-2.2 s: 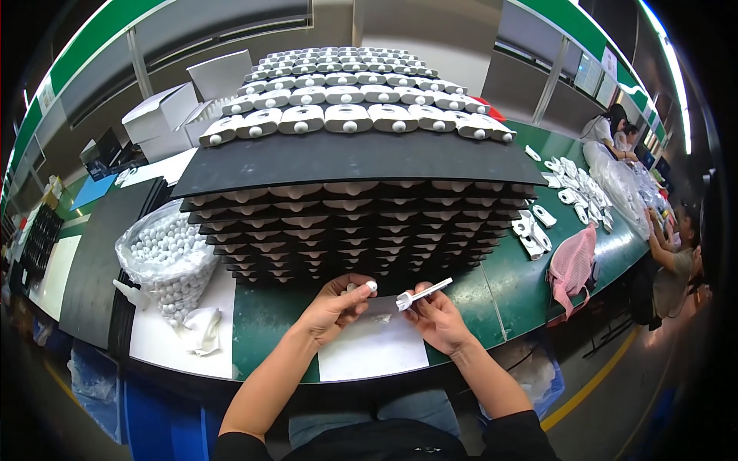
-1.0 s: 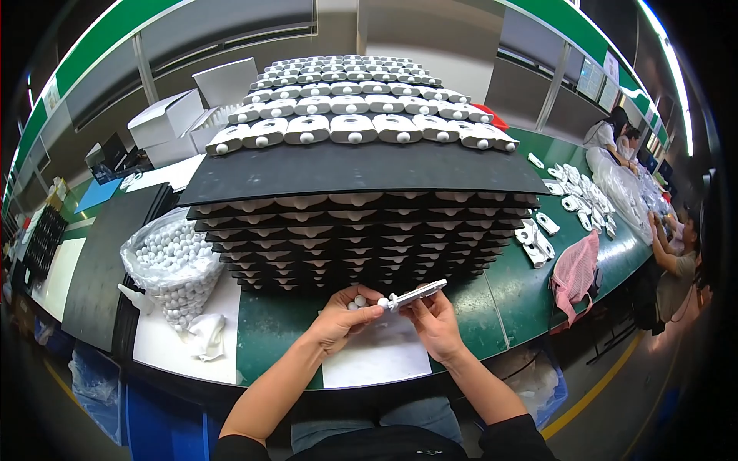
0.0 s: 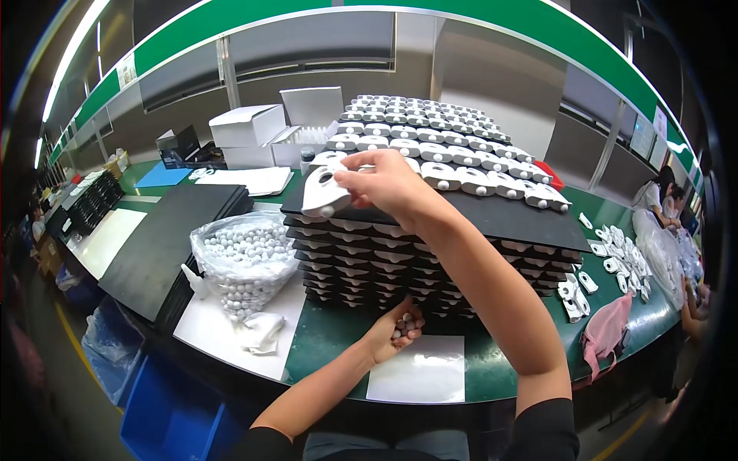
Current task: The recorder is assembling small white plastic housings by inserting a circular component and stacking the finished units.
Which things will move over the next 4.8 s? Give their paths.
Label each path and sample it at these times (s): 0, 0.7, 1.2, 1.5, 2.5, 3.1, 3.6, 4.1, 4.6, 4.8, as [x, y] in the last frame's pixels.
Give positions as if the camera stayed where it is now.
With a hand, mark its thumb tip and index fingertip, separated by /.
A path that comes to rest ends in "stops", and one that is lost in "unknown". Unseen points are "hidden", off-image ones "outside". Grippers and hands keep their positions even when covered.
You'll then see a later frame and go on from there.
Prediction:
white plastic housing: [572, 310] [572, 310] [572, 304] [552, 328] [433, 344] [429, 351] [473, 337] [452, 361] [466, 333] [465, 335]
small white balls: [404, 327] [406, 334] [409, 330] [412, 328] [406, 330] [406, 330] [424, 330] [426, 332] [415, 333] [413, 335]
left hand: [408, 297]/[415, 316] [417, 311]/[422, 317] [417, 309]/[426, 311] [420, 321]/[426, 309] [419, 318]/[424, 309] [420, 318]/[423, 308] [431, 334]/[430, 327] [433, 335]/[438, 329] [434, 344]/[435, 334] [435, 350]/[433, 339]
right hand: [338, 175]/[341, 170] [378, 196]/[379, 180] [569, 312]/[578, 304] [543, 339]/[559, 334] [448, 349]/[447, 345] [445, 354]/[445, 346] [468, 343]/[469, 335] [462, 364]/[466, 363] [465, 339]/[464, 331] [464, 340]/[463, 332]

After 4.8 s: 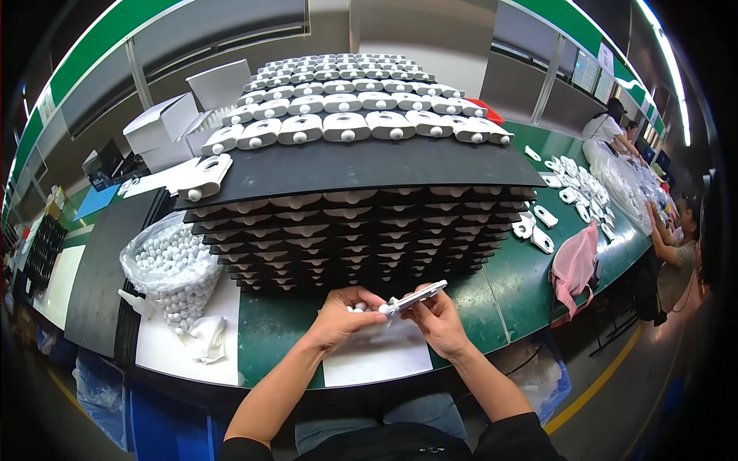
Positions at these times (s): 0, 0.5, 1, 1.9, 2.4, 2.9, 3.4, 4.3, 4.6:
white plastic housing: [417, 296] [395, 298] [286, 169] [242, 176] stops
small white balls: [359, 308] [349, 308] [306, 336] [223, 383] [261, 389] [294, 392] [295, 389] hidden hidden
white wiping cloth: [206, 339] [206, 339] [206, 339] [268, 365] [364, 421] [451, 362] [455, 330] [183, 350] [193, 351]
left hand: [386, 319]/[382, 307] [387, 331]/[367, 304] [331, 318]/[327, 325] [246, 366]/[251, 369] [329, 416]/[334, 414] [316, 380]/[324, 377] [316, 377]/[320, 375] [181, 367]/[167, 355] [140, 314]/[121, 307]
right hand: [417, 302]/[414, 294] [406, 306]/[402, 294] [297, 148]/[299, 144] [288, 368]/[277, 342] [392, 410]/[393, 409] [418, 323]/[412, 321] [407, 334]/[395, 325] [441, 302]/[438, 295] [444, 300]/[441, 296]

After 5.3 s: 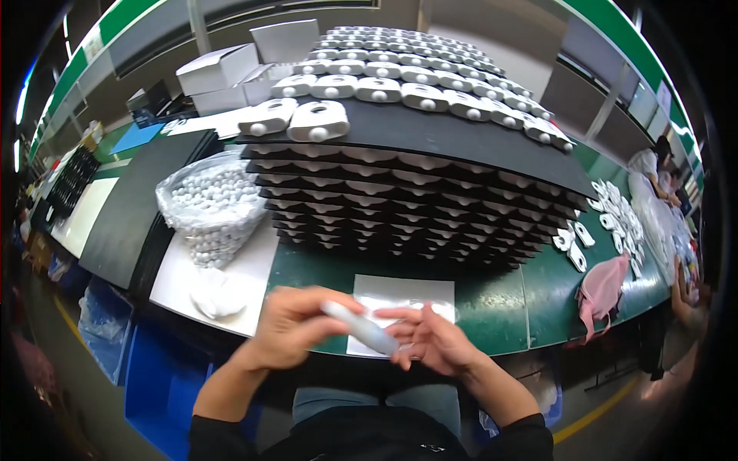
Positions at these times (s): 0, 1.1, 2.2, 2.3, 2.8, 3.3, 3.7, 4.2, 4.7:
white plastic housing: [577, 258] [577, 258] [577, 258] [577, 258] [577, 258] [577, 258] [577, 258] [571, 246] [535, 294]
small white balls: hidden hidden hidden hidden hidden hidden hidden [159, 282] [374, 288]
glue bottle with blue label: [364, 330] [448, 294] [448, 277] [437, 280] [416, 280] [173, 243] [175, 244] [167, 245] [167, 245]
translucent glue bottle cap: [333, 310] [397, 249] [402, 254] [405, 256] [387, 254] [155, 234] [163, 231] [154, 233] [154, 233]
left hand: [343, 318]/[349, 305] [401, 248]/[403, 253] [404, 252]/[405, 260] [410, 258]/[410, 263] [403, 271]/[414, 263] [167, 234]/[171, 238] [169, 231]/[166, 238] [154, 256]/[158, 248] [385, 246]/[373, 287]
right hand: [430, 298]/[391, 320] [432, 295]/[448, 290] [448, 283]/[454, 273] [434, 290]/[446, 273] [424, 293]/[426, 291] [484, 287]/[484, 274] [520, 288]/[521, 280] [557, 262]/[567, 243] [533, 312]/[533, 289]

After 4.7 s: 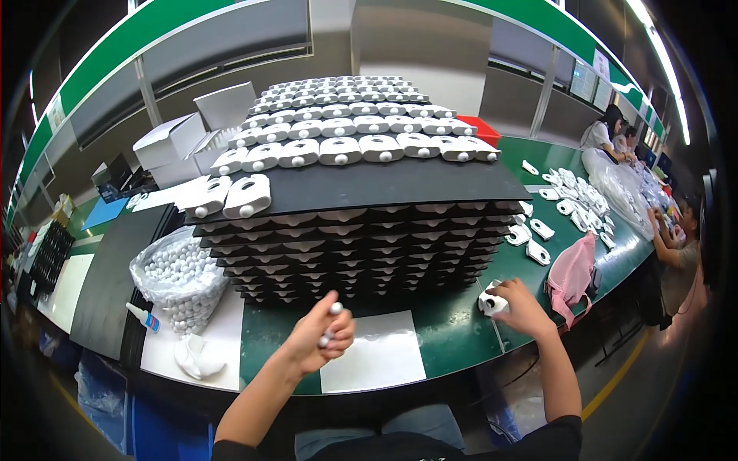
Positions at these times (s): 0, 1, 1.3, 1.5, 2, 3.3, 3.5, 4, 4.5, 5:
white plastic housing: [492, 300] [385, 324] [379, 332] [382, 330] [416, 306] [303, 183] [297, 185] stops
small white balls: [329, 331] [350, 313] [352, 311] [353, 311] [356, 317] [340, 309] [339, 306] [340, 310] [339, 313] [340, 324]
left hand: [330, 292]/[327, 330] [358, 300]/[365, 294] [358, 300]/[366, 290] [361, 301]/[370, 292] [381, 321]/[381, 312] [331, 276]/[360, 291] [332, 277]/[357, 292] [338, 279]/[357, 293] [347, 290]/[355, 293] [355, 297]/[361, 295]
right hand: [499, 316]/[493, 295] [402, 327]/[398, 321] [397, 330]/[395, 324] [400, 328]/[397, 324] [417, 310]/[412, 300] [315, 167]/[322, 169] [300, 167]/[306, 153] [253, 213]/[263, 196] [427, 148]/[414, 128] [530, 239]/[547, 231]

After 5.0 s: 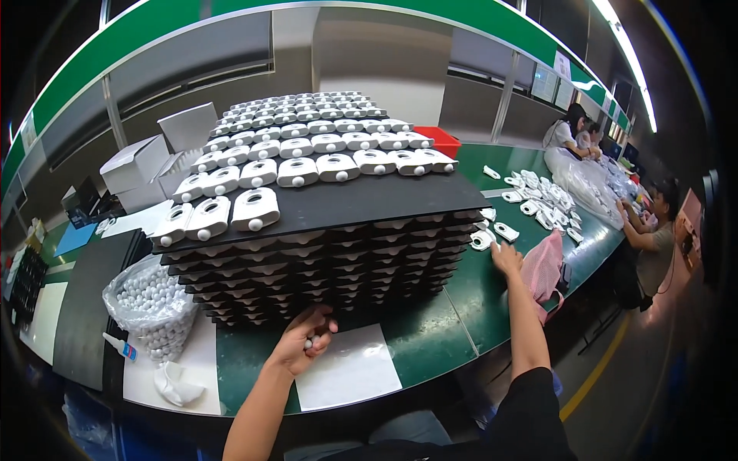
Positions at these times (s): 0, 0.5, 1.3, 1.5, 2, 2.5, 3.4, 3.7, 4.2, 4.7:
white plastic housing: [497, 250] [465, 291] [448, 325] [383, 345] [354, 339] [360, 340] [381, 319] [383, 320] [375, 321] [325, 209]
small white balls: [310, 342] [311, 331] [328, 312] [328, 314] [328, 310] [334, 315] [320, 336] [323, 338] [332, 340] hidden
left hand: [322, 314]/[328, 312] [311, 309]/[325, 312] [322, 315]/[327, 310] [325, 317]/[328, 309] [321, 313]/[329, 307] [332, 321]/[336, 311] [352, 343]/[350, 329] [355, 346]/[354, 332] [358, 351]/[356, 337] [333, 323]/[338, 316]
right hand: [494, 241]/[511, 232] [464, 292]/[478, 276] [439, 335]/[447, 325] [395, 344]/[396, 335] [368, 341]/[368, 335] [372, 342]/[370, 332] [384, 322]/[379, 313] [386, 323]/[381, 314] [379, 328]/[376, 316] [357, 215]/[360, 188]

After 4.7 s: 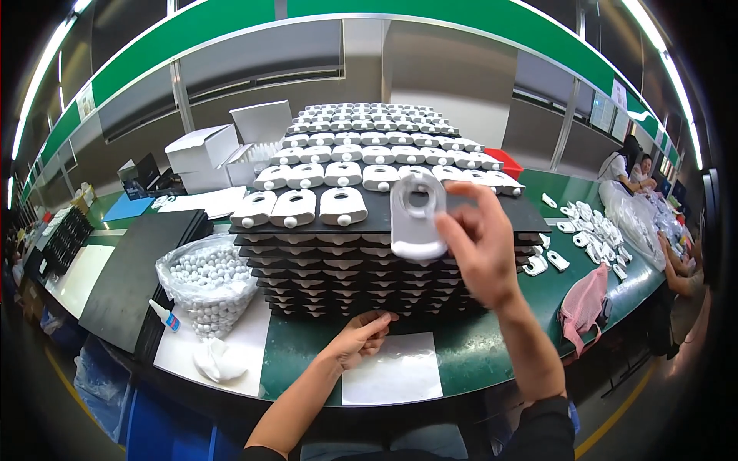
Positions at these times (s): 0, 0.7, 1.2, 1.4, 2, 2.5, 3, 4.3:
white plastic housing: [417, 216] [393, 206] stops
white plastic housing: [535, 266] [535, 266] [534, 269] [524, 291] [509, 340] [409, 344] [406, 349] [428, 335]
small white balls: hidden hidden [388, 319] [388, 321] [396, 319] [392, 317] [390, 315] [408, 347]
left hand: [392, 326]/[398, 319] [381, 312]/[384, 321] [386, 317]/[393, 313] [386, 323]/[390, 317] [392, 323]/[398, 314] [388, 319]/[392, 311] [385, 314]/[394, 310] [413, 356]/[402, 339]
right hand: [442, 226]/[447, 202] [477, 145]/[473, 147] [538, 283]/[537, 268] [527, 301]/[529, 291] [515, 341]/[517, 326] [422, 347]/[419, 343] [421, 350]/[420, 344] [433, 337]/[428, 333]

